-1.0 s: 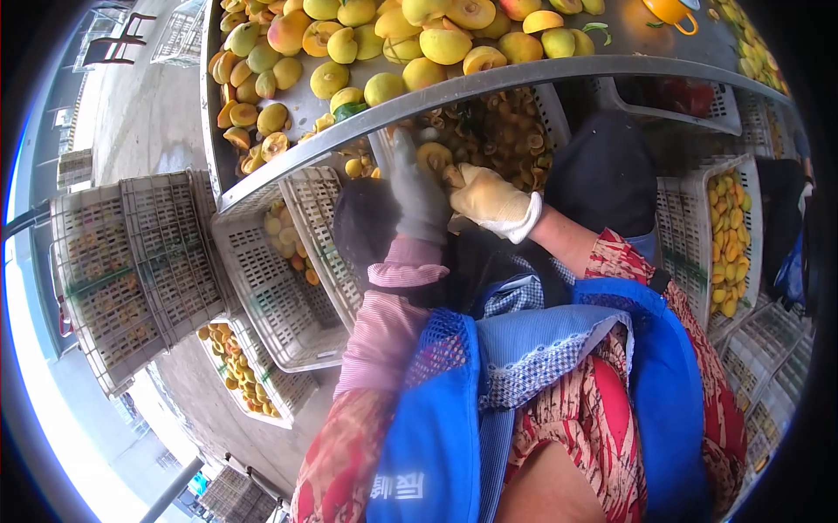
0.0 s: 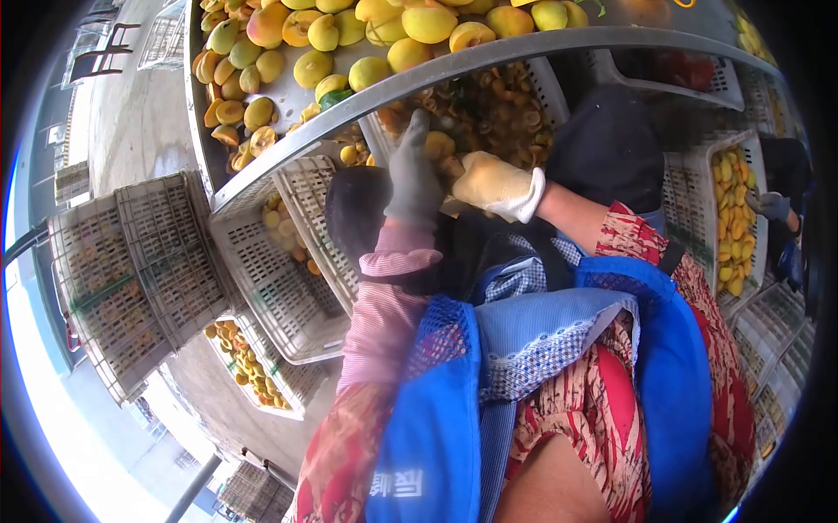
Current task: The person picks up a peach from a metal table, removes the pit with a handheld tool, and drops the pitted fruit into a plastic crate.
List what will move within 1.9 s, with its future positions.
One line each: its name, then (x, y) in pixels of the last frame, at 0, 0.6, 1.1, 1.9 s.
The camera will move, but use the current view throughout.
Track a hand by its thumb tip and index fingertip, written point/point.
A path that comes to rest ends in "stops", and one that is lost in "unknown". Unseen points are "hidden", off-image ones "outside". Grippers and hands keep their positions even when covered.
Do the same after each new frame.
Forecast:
yellow peach half: (439, 146) (445, 149) (272, 180) hidden
small handheld pitting tool: (452, 167) (457, 170) (486, 139) hidden
left hand: (421, 115)/(436, 117) (418, 118)/(446, 119) (258, 167)/(258, 151) (354, 156)/(357, 153)
right hand: (445, 186)/(458, 193) (453, 187)/(467, 185) (499, 158)/(498, 153) (496, 194)/(482, 174)

